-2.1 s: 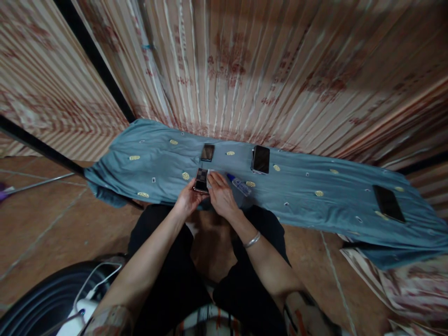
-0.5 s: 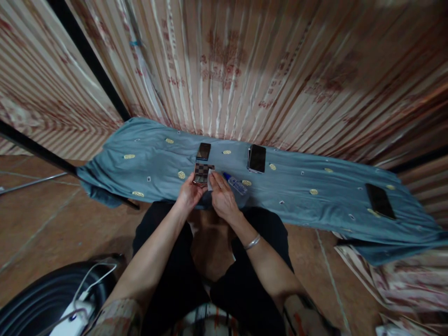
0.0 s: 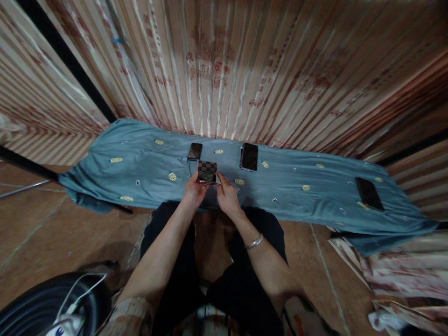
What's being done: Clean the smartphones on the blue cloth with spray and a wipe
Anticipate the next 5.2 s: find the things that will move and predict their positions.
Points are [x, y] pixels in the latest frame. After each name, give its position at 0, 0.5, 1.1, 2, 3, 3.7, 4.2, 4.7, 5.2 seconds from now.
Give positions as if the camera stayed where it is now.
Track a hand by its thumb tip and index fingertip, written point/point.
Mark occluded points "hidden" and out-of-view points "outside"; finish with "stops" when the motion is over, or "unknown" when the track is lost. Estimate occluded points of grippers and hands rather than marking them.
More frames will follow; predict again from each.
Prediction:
checkered folding phone: [207, 173] [214, 171] [213, 167] [239, 171] hidden [251, 149] stops
white wipe: hidden hidden hidden hidden hidden [260, 153] [246, 160] [218, 173] [203, 173]
left hand: [198, 170]/[204, 165] [208, 169]/[208, 170] [213, 170]/[207, 168] [234, 170]/[232, 170] unknown
right hand: [217, 185]/[213, 172] [226, 182]/[221, 173] [223, 184]/[220, 171] unknown

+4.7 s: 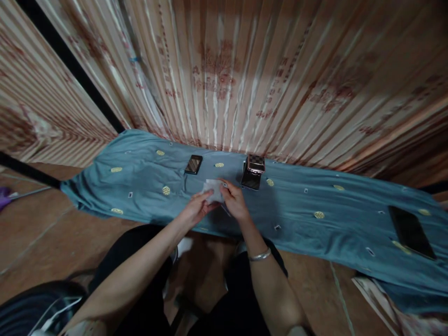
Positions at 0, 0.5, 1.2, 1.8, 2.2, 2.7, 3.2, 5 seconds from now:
white wipe: [214, 190] [197, 190] [197, 189] [198, 190] [198, 191] [197, 192] [195, 184] [238, 183]
spray bottle with blue cap: [222, 200] [219, 198] [214, 200] [210, 200] [211, 199] [220, 195] [224, 201] [224, 201]
left hand: [213, 191]/[214, 189] [196, 189]/[193, 188] [201, 190]/[200, 189] [201, 196]/[203, 189] [200, 196]/[202, 189] [194, 191]/[195, 187] [188, 180]/[192, 178] [202, 169]/[196, 154]
right hand: [219, 186]/[214, 180] [217, 203]/[216, 198] [207, 196]/[207, 179] [207, 204]/[202, 189] [208, 203]/[203, 188] [221, 198]/[218, 183] [237, 175]/[233, 178] [245, 176]/[244, 176]

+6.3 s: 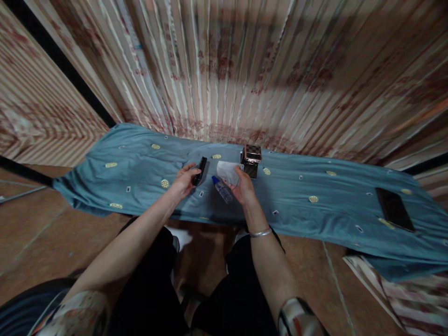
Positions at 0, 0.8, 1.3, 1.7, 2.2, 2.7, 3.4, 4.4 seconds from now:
small black smartphone: [199, 171] [208, 183] [201, 184] [199, 191] [201, 191] [201, 192] [198, 186] [195, 175]
white wipe: [229, 173] [223, 175] [216, 174] [203, 176] [206, 178] [205, 179] [196, 191] [199, 183]
left hand: [201, 172]/[197, 163] [209, 183]/[200, 168] [194, 178]/[204, 177] [198, 181]/[204, 180] [195, 175]/[210, 177] [195, 173]/[212, 176] [188, 174]/[203, 174] [182, 168]/[197, 165]
right hand: [233, 167]/[232, 166] [213, 172]/[214, 174] [215, 169]/[212, 172] [198, 183]/[200, 170] [207, 177]/[204, 173] [207, 179]/[201, 173] [197, 190]/[188, 186] [199, 190]/[201, 178]

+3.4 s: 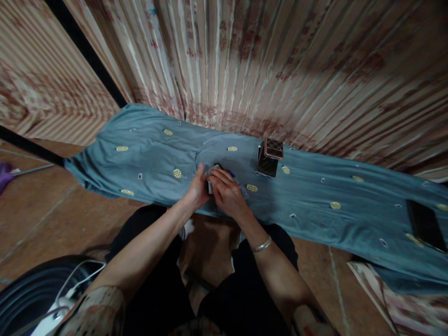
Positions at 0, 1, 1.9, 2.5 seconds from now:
small black smartphone: [213, 179] [210, 166] [218, 177] [214, 183]
white wipe: [211, 185] [215, 176] [228, 169] [218, 173]
left hand: [202, 165]/[219, 167] [197, 159]/[213, 156] [211, 168]/[221, 167] [212, 169]/[224, 165]
right hand: [213, 184]/[202, 178] [214, 184]/[216, 171] [230, 173]/[229, 162] [221, 179]/[217, 164]

